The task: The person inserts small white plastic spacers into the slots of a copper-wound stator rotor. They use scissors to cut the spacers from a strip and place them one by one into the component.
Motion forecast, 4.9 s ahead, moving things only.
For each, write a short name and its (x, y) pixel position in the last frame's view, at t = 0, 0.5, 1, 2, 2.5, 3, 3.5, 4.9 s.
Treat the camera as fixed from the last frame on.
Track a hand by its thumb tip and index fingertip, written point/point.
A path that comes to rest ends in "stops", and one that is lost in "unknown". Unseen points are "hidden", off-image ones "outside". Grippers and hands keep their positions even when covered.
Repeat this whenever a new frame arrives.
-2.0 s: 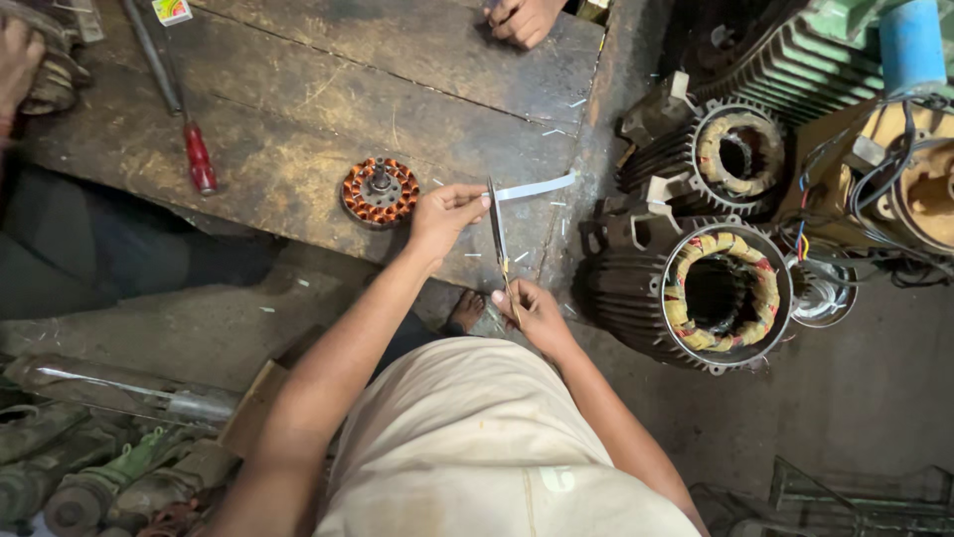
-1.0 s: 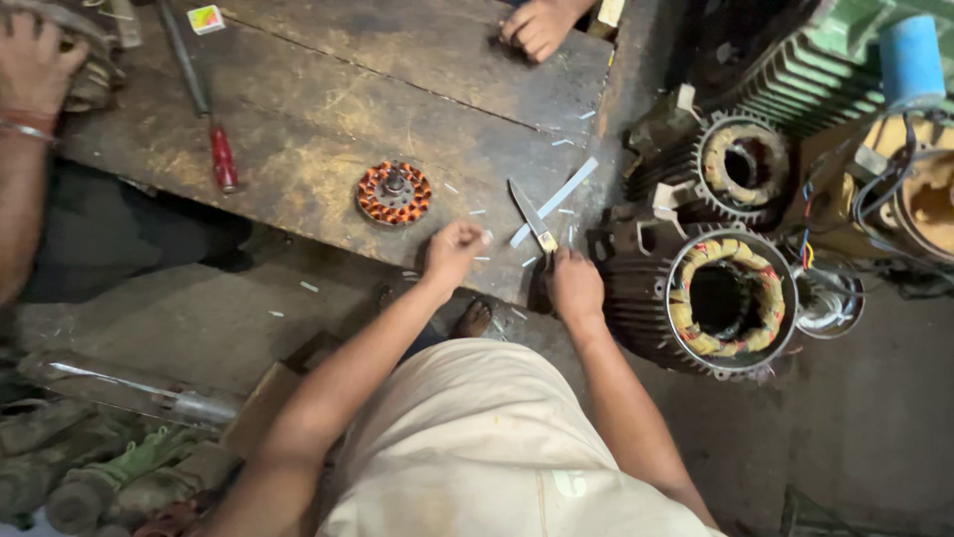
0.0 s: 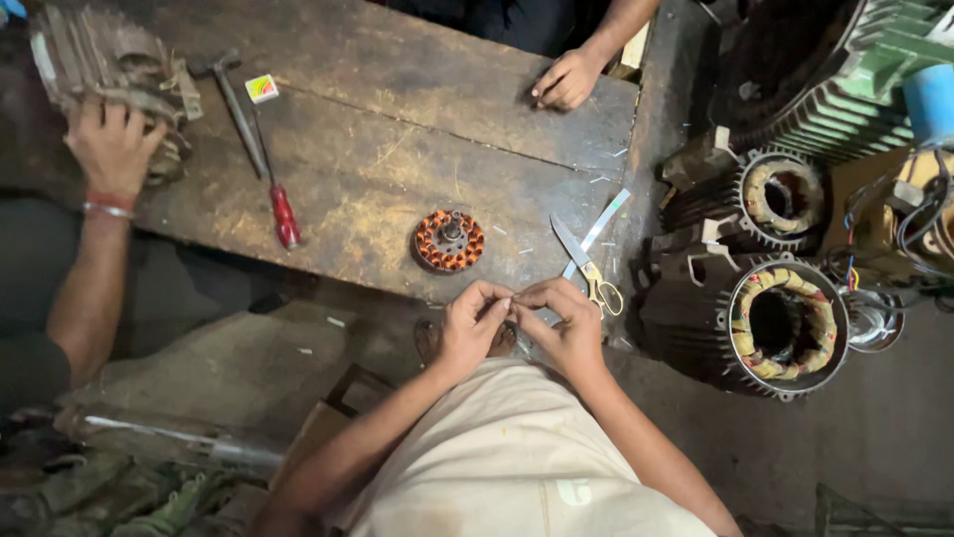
small copper-wound stator with shaft: (449, 240) (449, 240) (449, 240) (449, 240) (481, 270) (481, 266) (467, 262) (468, 262)
small white plastic spacer: (513, 301) (522, 301) (513, 303) (548, 296) (550, 289) (522, 283) (487, 248) (475, 249)
left hand: (506, 302)/(508, 298) (517, 302)/(521, 296) (509, 305)/(509, 304) (501, 264)/(496, 245) (459, 229)/(473, 238) (447, 228)/(440, 237) (476, 267)/(464, 242) (470, 261)/(467, 249)
right hand: (518, 308)/(523, 300) (519, 307)/(525, 298) (519, 313)/(523, 303) (551, 301)/(551, 300) (553, 298)/(557, 293) (524, 284)/(529, 279) (495, 257)/(492, 243) (485, 258)/(485, 247)

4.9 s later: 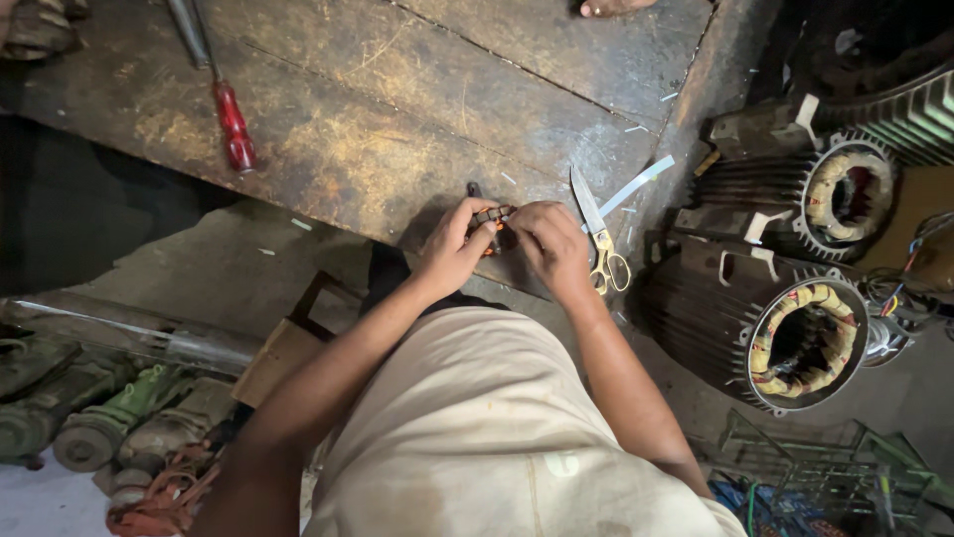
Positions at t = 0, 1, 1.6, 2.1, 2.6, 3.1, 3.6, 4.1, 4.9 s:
small copper-wound stator with shaft: (490, 228) (493, 229) (487, 232) (484, 233) (493, 248) (500, 239) (477, 234) (477, 230) (515, 239)
long white plastic strip: (628, 189) (628, 189) (628, 189) (628, 189) (628, 189) (628, 189) (628, 189) (628, 189) (653, 213)
small white plastic spacer: (504, 219) (499, 222) (491, 223) (485, 218) (496, 242) (503, 234) hidden hidden hidden
left hand: (492, 226)/(489, 207) (495, 228)/(489, 208) (483, 229)/(476, 203) (478, 222)/(471, 208) (487, 258)/(482, 228) (502, 252)/(492, 220) (476, 232)/(475, 207) (483, 231)/(476, 214) (600, 240)/(602, 224)
right hand: (514, 230)/(517, 221) (514, 234)/(511, 221) (499, 223)/(512, 201) (488, 225)/(502, 219) (503, 255)/(513, 235) (518, 247)/(520, 224) (498, 232)/(498, 222) (503, 230)/(498, 221) (620, 278)/(628, 271)

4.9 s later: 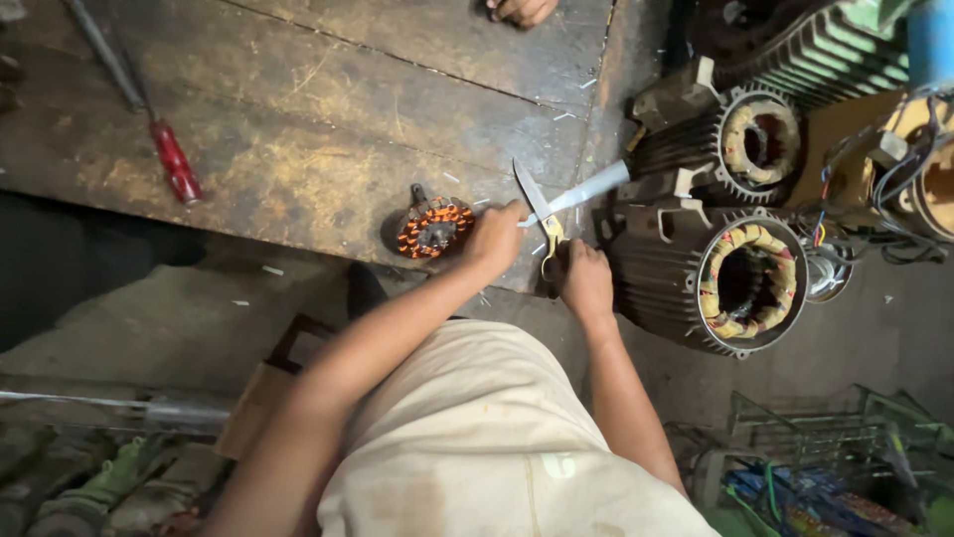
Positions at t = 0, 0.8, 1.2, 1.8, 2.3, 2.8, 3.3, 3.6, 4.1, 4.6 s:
brass-handled scissors: (547, 219) (524, 248) (514, 237) (530, 230) (550, 200) stops
long white plastic strip: (577, 195) (576, 211) (600, 193) (567, 174) stops
small white plastic spacer: hidden hidden hidden (518, 166) (510, 256) (473, 280) (481, 283) (480, 272) (453, 272) (430, 248)
left hand: (526, 226)/(525, 211) (516, 179)/(515, 168) (521, 179)/(517, 169) (518, 168)/(514, 161) (502, 261)/(502, 256) (467, 283)/(467, 279) (473, 283)/(475, 280) (480, 287)/(474, 279) (451, 275)/(451, 267) (428, 249)/(429, 247)
right hand: (557, 261)/(563, 253) (526, 289)/(520, 306) (513, 277)/(506, 293) (524, 269)/(524, 288) (527, 262)/(529, 248) (486, 295)/(487, 282) (487, 292)/(494, 284) (487, 271)/(484, 260) (465, 285)/(464, 274) (434, 249)/(434, 240)

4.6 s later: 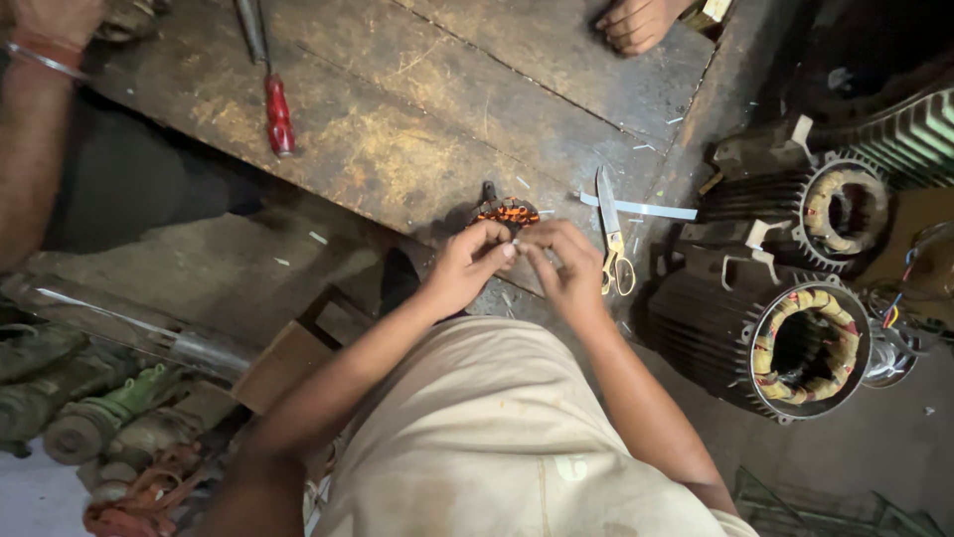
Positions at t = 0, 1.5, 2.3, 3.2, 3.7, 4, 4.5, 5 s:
small copper-wound stator with shaft: (504, 216) (504, 214) (501, 213) (503, 212) (503, 214) (503, 218) (514, 240) (499, 218)
small white plastic spacer: (516, 245) (505, 201) (503, 199) (501, 205) (503, 201) (508, 205) (516, 244) hidden
left hand: (511, 245)/(510, 244) (500, 209)/(497, 194) (500, 210)/(496, 196) (498, 210)/(495, 189) (498, 205)/(490, 192) (502, 212)/(496, 196) (509, 257)/(503, 230) (500, 221)/(497, 200)
right hand: (523, 246)/(526, 238) (517, 211)/(517, 201) (516, 214)/(509, 199) (516, 204)/(529, 185) (508, 210)/(518, 207) (514, 216)/(525, 204) (529, 257)/(533, 234) (518, 220)/(521, 211)

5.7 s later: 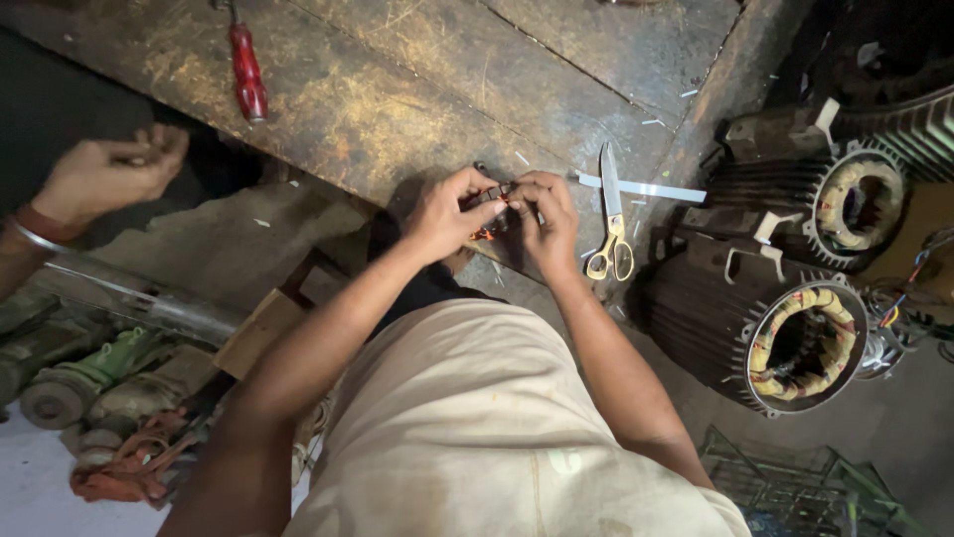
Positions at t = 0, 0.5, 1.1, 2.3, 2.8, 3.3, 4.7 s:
small copper-wound stator with shaft: (493, 207) (510, 214) (523, 216) stops
long white plastic strip: (641, 188) (641, 188) (649, 202) (661, 256) stops
small white plastic spacer: hidden hidden hidden (600, 209) (590, 294) (569, 300) (521, 260)
left hand: (498, 208)/(490, 192) (514, 206)/(507, 171) (603, 175)/(605, 171) (598, 208)/(592, 203) (579, 296)/(579, 292) (555, 297)/(555, 290) (514, 253)/(517, 248)
right hand: (517, 200)/(518, 194) (559, 228)/(573, 207) (613, 271)/(609, 274) (638, 268)/(655, 268) (597, 302)/(604, 293) (575, 323)/(585, 314) (516, 276)/(529, 264)

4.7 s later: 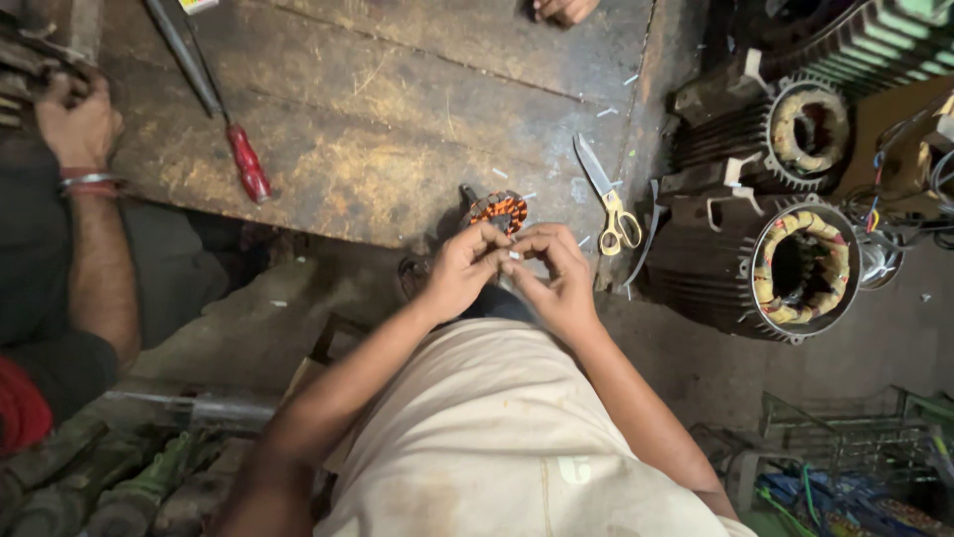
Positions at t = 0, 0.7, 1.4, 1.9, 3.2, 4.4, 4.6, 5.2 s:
small copper-wound stator with shaft: (498, 213) (485, 242) (482, 242) (486, 241) (483, 240) (474, 247) (474, 246) (485, 274)
small white plastic spacer: (514, 255) (494, 224) (483, 226) (481, 225) (476, 219) (468, 223) (470, 221) (489, 263)
left hand: (508, 253)/(509, 248) (477, 236)/(469, 213) (469, 232)/(466, 217) (471, 233)/(469, 217) (477, 232)/(472, 214) (463, 229)/(456, 216) (465, 227)/(457, 214) (481, 278)/(473, 250)
right hand: (512, 268)/(520, 254) (503, 231)/(504, 220) (496, 237)/(492, 226) (495, 231)/(491, 222) (490, 231)/(485, 219) (477, 227)/(488, 224) (478, 226)/(487, 223) (496, 275)/(497, 248)

